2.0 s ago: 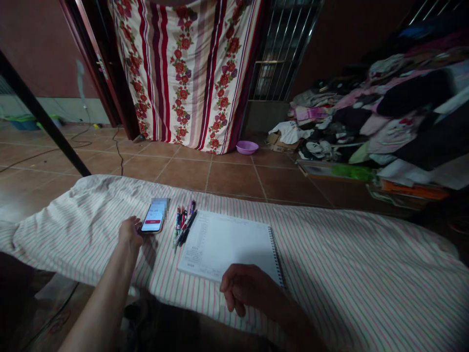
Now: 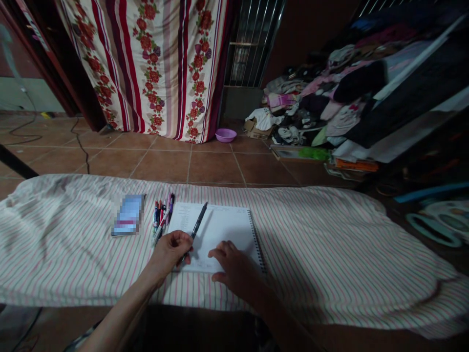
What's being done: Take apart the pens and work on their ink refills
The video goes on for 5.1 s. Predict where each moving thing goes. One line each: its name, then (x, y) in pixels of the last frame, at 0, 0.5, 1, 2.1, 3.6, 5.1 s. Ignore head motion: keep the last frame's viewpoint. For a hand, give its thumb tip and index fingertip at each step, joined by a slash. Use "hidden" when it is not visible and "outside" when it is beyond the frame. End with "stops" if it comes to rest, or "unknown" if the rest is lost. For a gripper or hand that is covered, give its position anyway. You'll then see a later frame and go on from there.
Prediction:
black pen: (196, 227) (198, 228) (200, 223) (219, 241) (211, 243) (212, 258)
white spiral notebook: (218, 237) (215, 228) (213, 215) stops
left hand: (195, 238)/(191, 245) (197, 238)/(192, 246) (198, 237)/(193, 244) (213, 258)/(208, 256) (203, 243)/(201, 234) (200, 268)/(204, 258)
right hand: (214, 279)/(212, 259) (215, 265)/(214, 254) (215, 242)/(212, 240) (230, 230)/(227, 228) (237, 246)/(236, 241) (224, 252)/(222, 255)

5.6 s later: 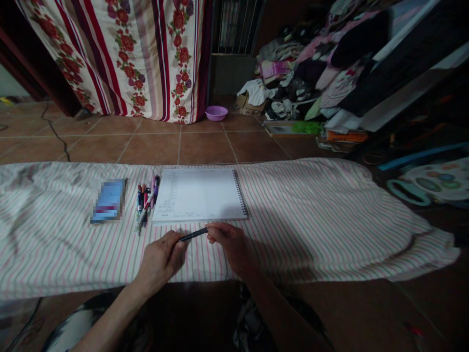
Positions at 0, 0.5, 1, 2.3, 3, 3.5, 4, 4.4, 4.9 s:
left hand: (182, 244)/(187, 240) (189, 247)/(194, 244) (192, 247)/(195, 254) (192, 247)/(196, 245) (188, 247)/(191, 242) (184, 245)/(187, 242) (184, 244)/(186, 242) (187, 245)/(189, 242) (187, 242)/(189, 234)

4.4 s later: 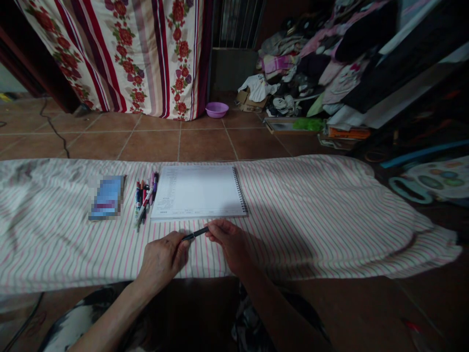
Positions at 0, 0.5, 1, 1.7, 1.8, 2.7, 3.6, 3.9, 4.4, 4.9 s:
left hand: (186, 242)/(187, 239) (186, 239)/(188, 231) (187, 237)/(190, 229) (185, 238)/(188, 232) (186, 238)/(189, 232) (186, 239)/(189, 234) (184, 238)/(189, 234) (184, 237)/(188, 233) (186, 235)/(188, 228) (188, 235)/(190, 227)
right hand: (209, 225)/(209, 227) (212, 223)/(212, 231) (212, 227)/(212, 230) (211, 225)/(211, 228) (210, 227)/(211, 231) (212, 226)/(212, 231) (215, 218)/(211, 223) (214, 217)/(210, 215) (214, 217)/(210, 225) (213, 222)/(211, 229)

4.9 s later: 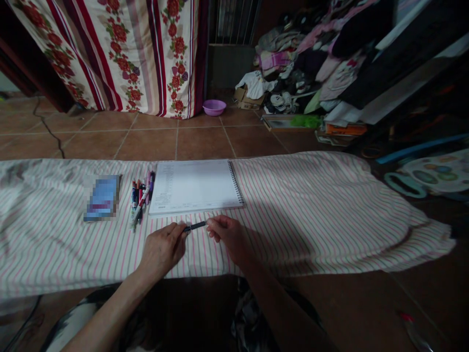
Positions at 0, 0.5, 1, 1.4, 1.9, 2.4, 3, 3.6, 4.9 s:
black pen: (190, 228) (189, 229) (189, 229) (190, 230) (191, 233) (190, 233) (189, 234) (187, 234) (185, 236)
left hand: (185, 235)/(187, 226) (185, 235)/(186, 227) (184, 235)/(186, 227) (186, 238)/(191, 223) (192, 240)/(196, 227) (192, 236)/(197, 231) (194, 234)/(199, 227) (197, 236)/(202, 227) (200, 234)/(202, 229)

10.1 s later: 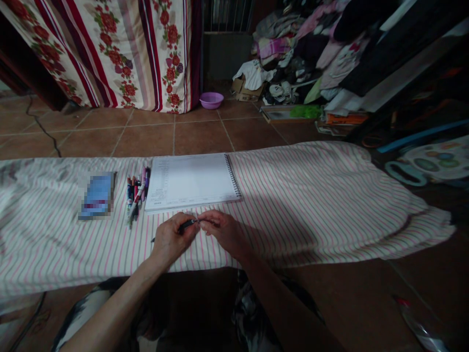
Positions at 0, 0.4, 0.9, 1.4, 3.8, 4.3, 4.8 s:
black pen: (182, 227) (183, 226) (181, 225) (180, 227) (152, 249) (154, 247) (158, 231)
small silver pen tip cone: (198, 220) (200, 219) (199, 218) (191, 256) hidden hidden hidden
left hand: (195, 225)/(196, 222) (195, 224)/(197, 219) (192, 223)/(195, 219) (195, 222)/(195, 219) (169, 241)/(176, 234) (172, 238)/(178, 232) (179, 219)/(182, 220)
right hand: (202, 224)/(199, 220) (204, 223)/(199, 218) (206, 221)/(200, 219) (211, 218)/(205, 215) unknown

